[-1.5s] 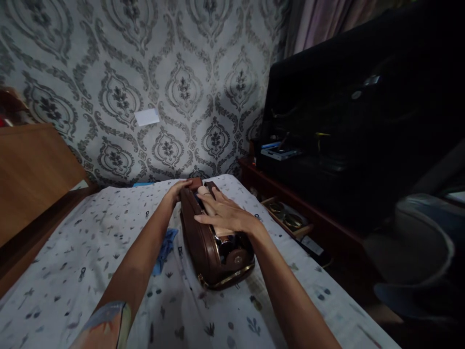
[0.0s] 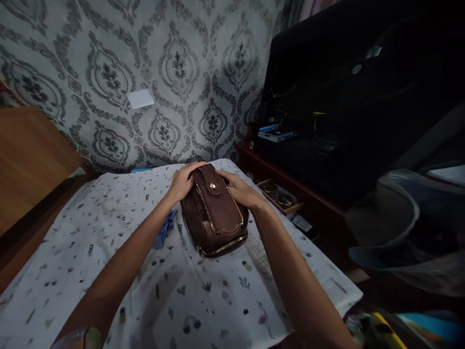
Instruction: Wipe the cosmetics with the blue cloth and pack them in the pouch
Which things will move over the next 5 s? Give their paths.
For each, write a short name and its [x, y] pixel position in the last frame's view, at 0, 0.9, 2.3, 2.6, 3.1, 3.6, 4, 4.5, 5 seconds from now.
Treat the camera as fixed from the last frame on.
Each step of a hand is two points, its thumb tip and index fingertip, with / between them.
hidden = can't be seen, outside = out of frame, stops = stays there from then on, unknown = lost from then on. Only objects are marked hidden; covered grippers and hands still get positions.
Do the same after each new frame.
left hand: [197, 174]/[207, 165] [215, 221]/[234, 200] [194, 192]/[190, 176] [178, 166]/[181, 170] unknown
right hand: [210, 187]/[202, 172] [223, 182]/[215, 177] [199, 210]/[214, 186] stops

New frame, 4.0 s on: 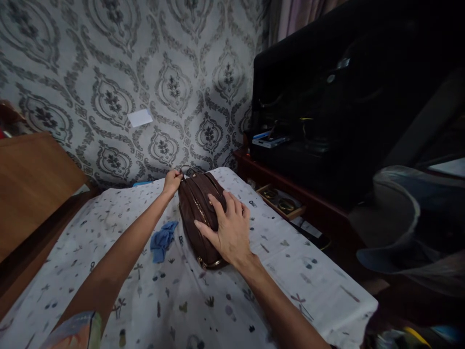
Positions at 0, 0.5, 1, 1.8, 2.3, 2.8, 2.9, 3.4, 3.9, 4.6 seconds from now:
left hand: [185, 173]/[183, 175] [202, 172]/[195, 173] [201, 171]/[194, 173] unknown

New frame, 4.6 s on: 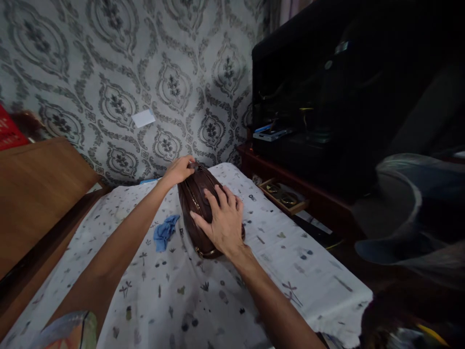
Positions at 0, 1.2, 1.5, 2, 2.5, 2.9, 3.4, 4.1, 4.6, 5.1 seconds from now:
left hand: [193, 171]/[195, 165] [185, 171]/[180, 176] [186, 176]/[182, 179] [200, 170]/[200, 166] [208, 171]/[200, 179] [197, 172]/[191, 174] [190, 179]/[185, 184] [206, 169]/[198, 177] [203, 172]/[197, 183] [200, 169]/[199, 174]
right hand: [192, 210]/[205, 191] [197, 209]/[206, 191] [196, 208]/[206, 191] [202, 207]/[207, 194] stops

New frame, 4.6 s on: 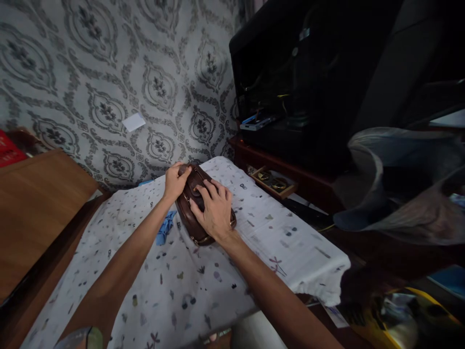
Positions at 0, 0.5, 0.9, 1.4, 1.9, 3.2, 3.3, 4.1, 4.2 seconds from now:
left hand: [191, 167]/[185, 178] [187, 165]/[187, 169] [180, 173]/[173, 180] [181, 182]/[176, 189] [196, 170]/[193, 173] [181, 179]/[178, 187] [180, 180]/[179, 186] [183, 189]/[180, 183] [199, 208]/[201, 199]
right hand: [192, 199]/[196, 188] [193, 198]/[196, 187] [192, 198]/[195, 185] [192, 198]/[194, 185] [200, 201]/[204, 187] [195, 205]/[198, 190] [195, 205]/[198, 190] [203, 201]/[201, 187] [213, 196]/[206, 184]

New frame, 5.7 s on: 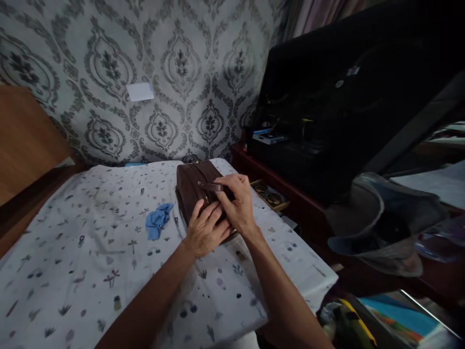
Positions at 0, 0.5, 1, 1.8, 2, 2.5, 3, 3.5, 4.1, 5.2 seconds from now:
brown leather pouch: [206, 200] [202, 201] [201, 203] [208, 203] [207, 204] [207, 204] [205, 204] [210, 202] [208, 203] [215, 204]
left hand: [230, 223]/[231, 218] [230, 225]/[231, 219] [229, 225]/[232, 216] [229, 223]/[233, 213] [228, 225]/[233, 214] [220, 235]/[230, 223] [220, 238]/[230, 222] [219, 238]/[230, 222] [220, 237]/[231, 223] [215, 199]/[210, 207]
right hand: [219, 188]/[214, 185] [209, 187]/[214, 194] [220, 185]/[219, 182] [239, 181]/[233, 194] [234, 185]/[231, 191] [213, 203]/[208, 208] [221, 198]/[217, 203] [239, 182]/[232, 191] [228, 188]/[227, 190] [226, 214]/[236, 183]

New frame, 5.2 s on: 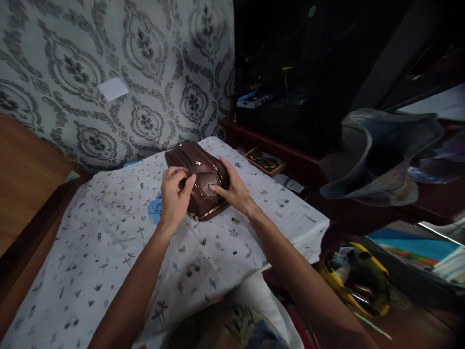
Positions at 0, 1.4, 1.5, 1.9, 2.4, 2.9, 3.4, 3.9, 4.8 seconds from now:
left hand: [194, 175]/[191, 183] [205, 205]/[207, 201] [210, 211]/[214, 202] [207, 211]/[215, 194] [208, 212]/[214, 195] [212, 217]/[218, 204] [212, 214]/[219, 197] [211, 210]/[215, 192] [211, 212]/[216, 197]
right hand: [209, 186]/[218, 156] [208, 188]/[214, 159] [213, 182]/[215, 158] [222, 173]/[216, 168] [221, 176]/[218, 180] [224, 173]/[224, 180] [228, 172]/[222, 176] [224, 173]/[225, 187] [224, 183]/[228, 190]

